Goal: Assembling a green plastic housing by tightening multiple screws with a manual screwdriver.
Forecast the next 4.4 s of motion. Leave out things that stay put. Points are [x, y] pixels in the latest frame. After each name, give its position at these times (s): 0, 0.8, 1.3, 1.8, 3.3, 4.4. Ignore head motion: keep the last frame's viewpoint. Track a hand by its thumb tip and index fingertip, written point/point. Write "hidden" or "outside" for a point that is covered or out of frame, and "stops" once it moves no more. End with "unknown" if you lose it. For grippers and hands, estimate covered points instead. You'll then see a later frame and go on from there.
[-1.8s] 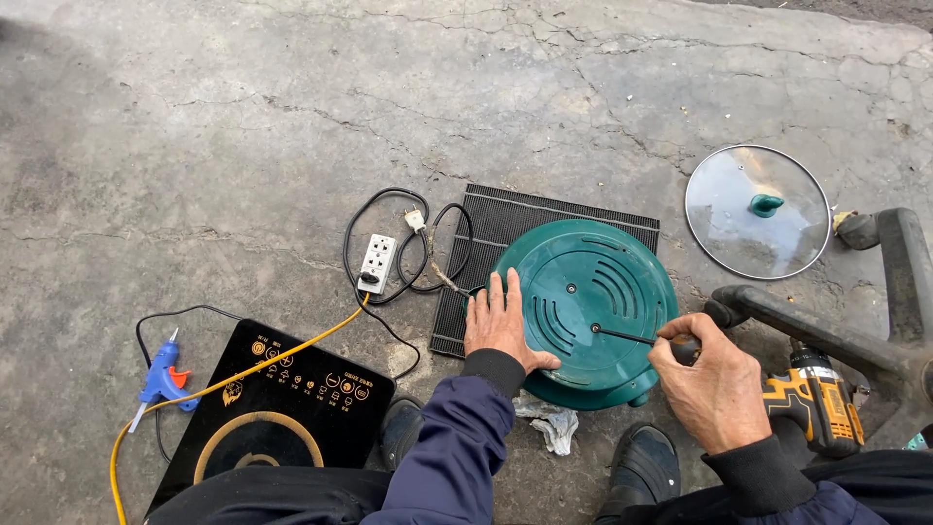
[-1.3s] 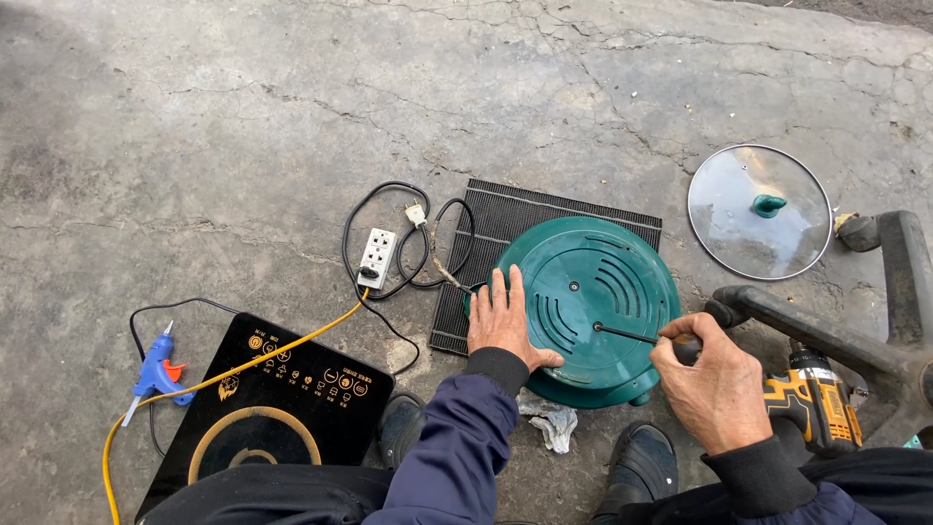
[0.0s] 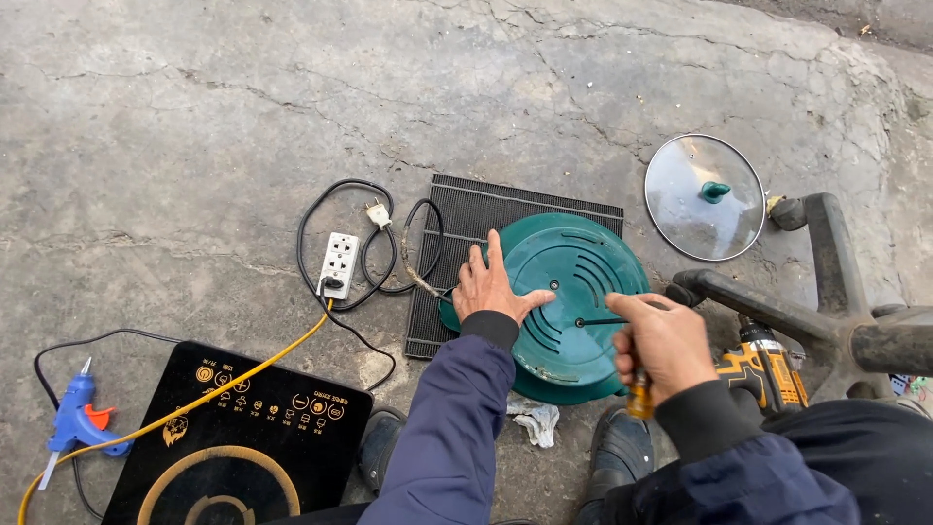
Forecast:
amber-handled screwdriver: [639, 332] [640, 325] [622, 330] [627, 325] [706, 304] [637, 269]
left hand: [555, 293]/[489, 234] [552, 294]/[486, 236] [551, 302]/[484, 236] [552, 299]/[483, 233] [541, 277]/[470, 225] [540, 316]/[489, 229]
right hand: [612, 299]/[622, 311] [620, 308]/[616, 339] [614, 352]/[629, 346] [618, 339]/[619, 329] [702, 290]/[697, 295] [626, 278]/[617, 268]

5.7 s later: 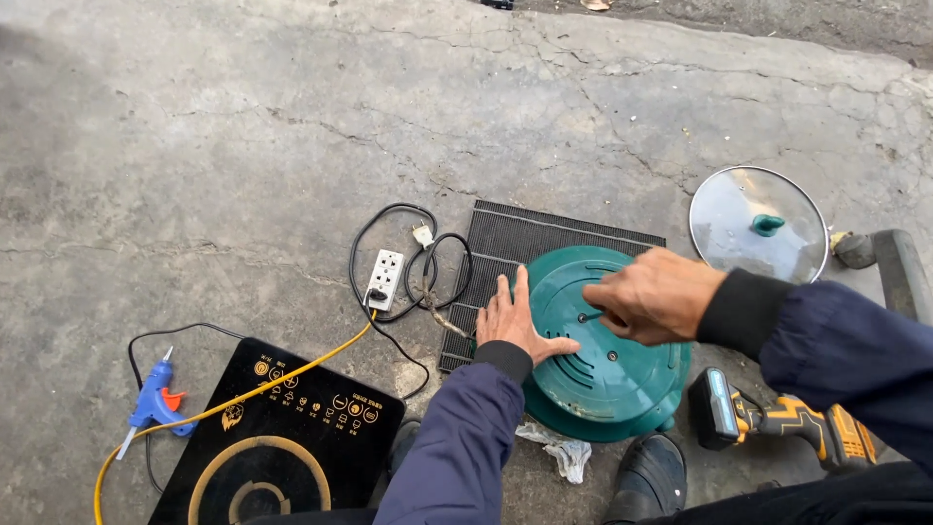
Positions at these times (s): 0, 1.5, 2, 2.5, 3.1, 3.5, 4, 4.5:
amber-handled screwdriver: [612, 311] [622, 319] [626, 311] [625, 292] [569, 275] [564, 316] [570, 308] [568, 347]
left hand: [578, 344]/[517, 264] [585, 346]/[553, 269] [594, 322]/[592, 316] [592, 323]/[587, 318] [591, 325]/[577, 329] [581, 325]/[570, 316] [574, 323]/[574, 321] [561, 339]/[542, 281]
right hand: [609, 320]/[618, 307] [614, 347]/[574, 298] [684, 260]/[699, 280] [624, 255]/[639, 245] [550, 283]/[537, 259] [540, 330]/[532, 308] [646, 302]/[616, 315] [576, 285]/[596, 302]

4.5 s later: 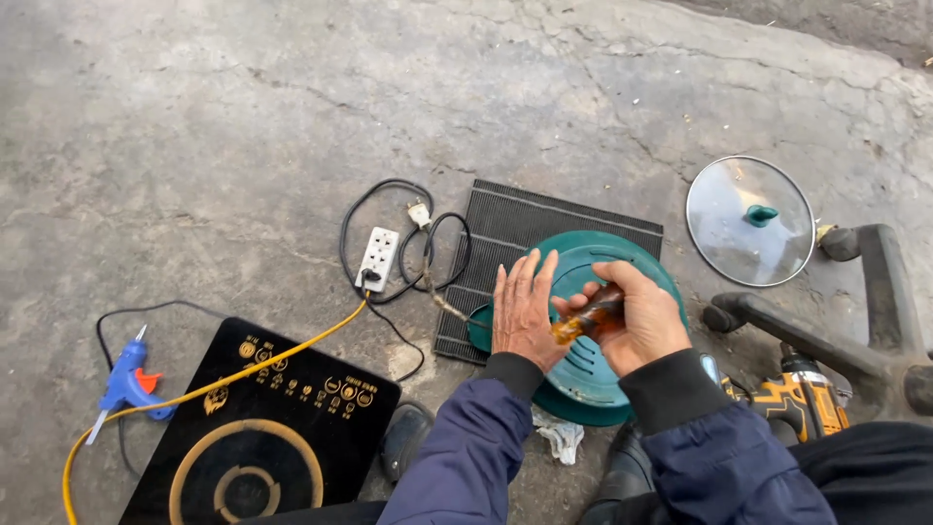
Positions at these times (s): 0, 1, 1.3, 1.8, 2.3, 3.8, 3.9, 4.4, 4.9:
amber-handled screwdriver: [583, 318] [645, 297] [647, 296] [635, 303] [634, 300] [624, 326] [621, 319] [615, 321] [632, 328]
left hand: [569, 311]/[552, 254] [548, 291]/[509, 266] [549, 297]/[509, 271] [550, 300]/[510, 274] [549, 295]/[511, 268] [652, 292]/[628, 281] [646, 295]/[624, 278] [631, 287]/[591, 281] [575, 336]/[575, 326]
right hand: [594, 256]/[613, 273] [636, 300]/[630, 305] [639, 304]/[635, 304] [631, 315]/[623, 303] [624, 305]/[626, 309] [621, 347]/[619, 331] [618, 346]/[615, 333] [644, 338]/[622, 334] [677, 345]/[643, 343]

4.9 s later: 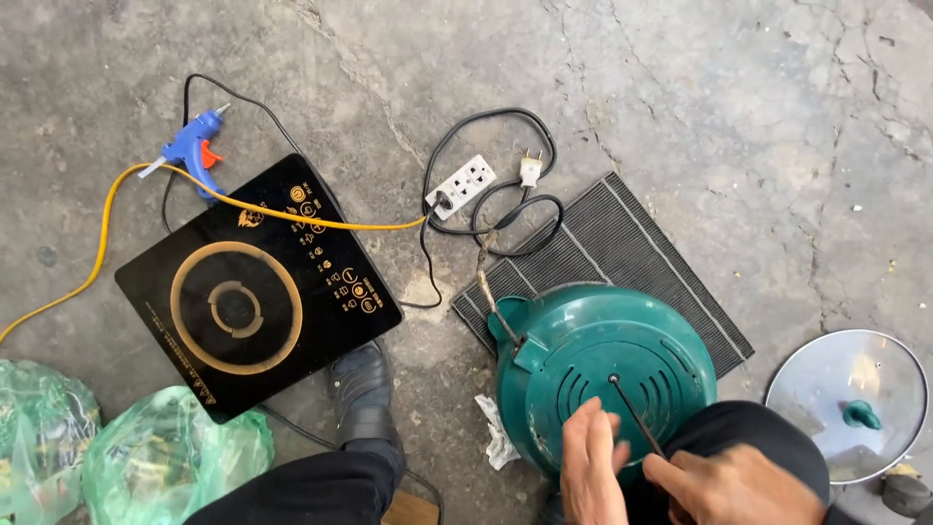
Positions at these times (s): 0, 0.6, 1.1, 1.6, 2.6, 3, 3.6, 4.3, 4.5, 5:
amber-handled screwdriver: [659, 451] [645, 420] [640, 429] [630, 420] [648, 440] [628, 425] [633, 428] [639, 455] [633, 449] [651, 453]
left hand: [607, 422]/[614, 402] [622, 409]/[638, 401] [620, 404]/[642, 395] [617, 403]/[640, 394] [610, 394]/[629, 396] [605, 391]/[625, 390] [608, 392]/[628, 390] [611, 389]/[630, 389] [611, 389]/[628, 390] [620, 389]/[634, 392]
right hand: [681, 501]/[655, 472] [665, 462]/[647, 453] [663, 483]/[644, 470] [672, 475]/[645, 461] [625, 449]/[618, 448] [653, 471]/[628, 455] [665, 476]/[643, 459] [631, 479]/[625, 468] [620, 474]/[616, 461] [624, 453]/[624, 449]

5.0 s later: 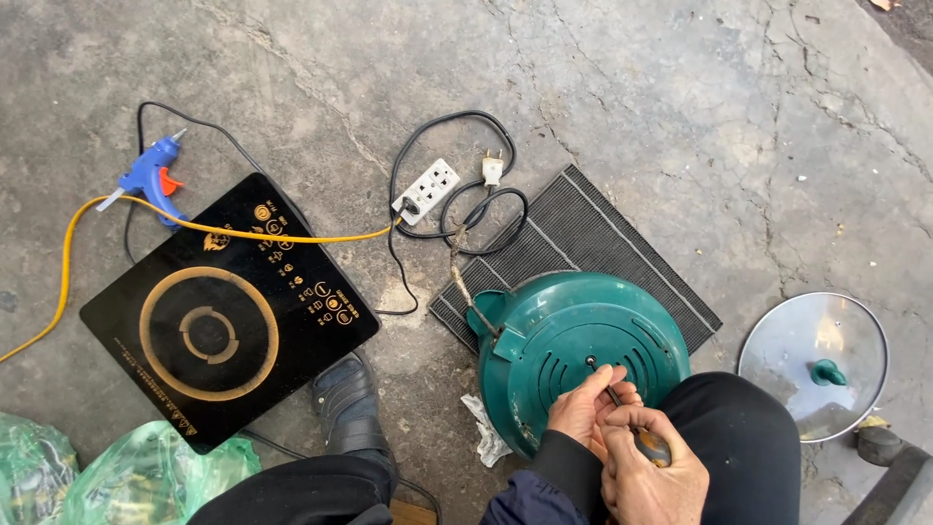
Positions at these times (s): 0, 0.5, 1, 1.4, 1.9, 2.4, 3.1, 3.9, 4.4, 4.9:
amber-handled screwdriver: [637, 429] [639, 432] [632, 440] [636, 402] [645, 415] [663, 419] [658, 414] [635, 428] [656, 423] [646, 448]
left hand: [602, 370]/[617, 372] [601, 371]/[614, 373] [596, 371]/[612, 375] [597, 364]/[615, 364] [603, 370]/[627, 364] [608, 374]/[623, 364] [607, 369]/[623, 368] [603, 376]/[617, 380] [692, 434]/[678, 390] [653, 437]/[675, 434]
right hand: [611, 431]/[611, 427] [623, 435]/[620, 434] [630, 460]/[618, 445] [671, 430]/[665, 427] [666, 461]/[640, 431] [652, 425]/[650, 424] [648, 418]/[644, 418] [644, 404]/[625, 422] unknown

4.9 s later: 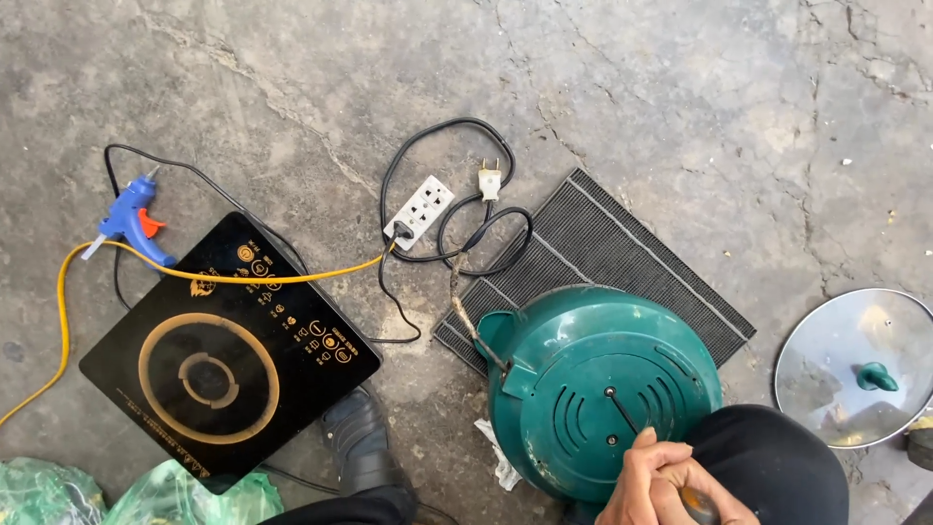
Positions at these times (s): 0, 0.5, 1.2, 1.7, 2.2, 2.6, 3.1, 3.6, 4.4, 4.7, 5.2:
amber-handled screwdriver: [666, 472] [657, 463] [679, 432] [659, 451] [661, 461] [646, 469] [661, 460] [670, 448] [658, 426] [667, 456] outside
left hand: [669, 474]/[693, 474] [668, 467]/[668, 433] [604, 417]/[624, 407] [615, 400]/[633, 392] [625, 401]/[642, 398] [613, 397]/[633, 396] [621, 391]/[639, 391] [639, 413]/[658, 405] [624, 390]/[640, 383] [629, 409]/[650, 402] [567, 404]/[563, 371]
right hand: [658, 495]/[658, 500] [676, 507]/[672, 499] [661, 445]/[674, 432] [639, 468]/[632, 464] [648, 485]/[640, 468] [661, 499]/[649, 486] [636, 472]/[630, 462] [661, 452]/[654, 446] [638, 448]/[638, 446] [638, 469]/[638, 459] [843, 508]/[838, 481]

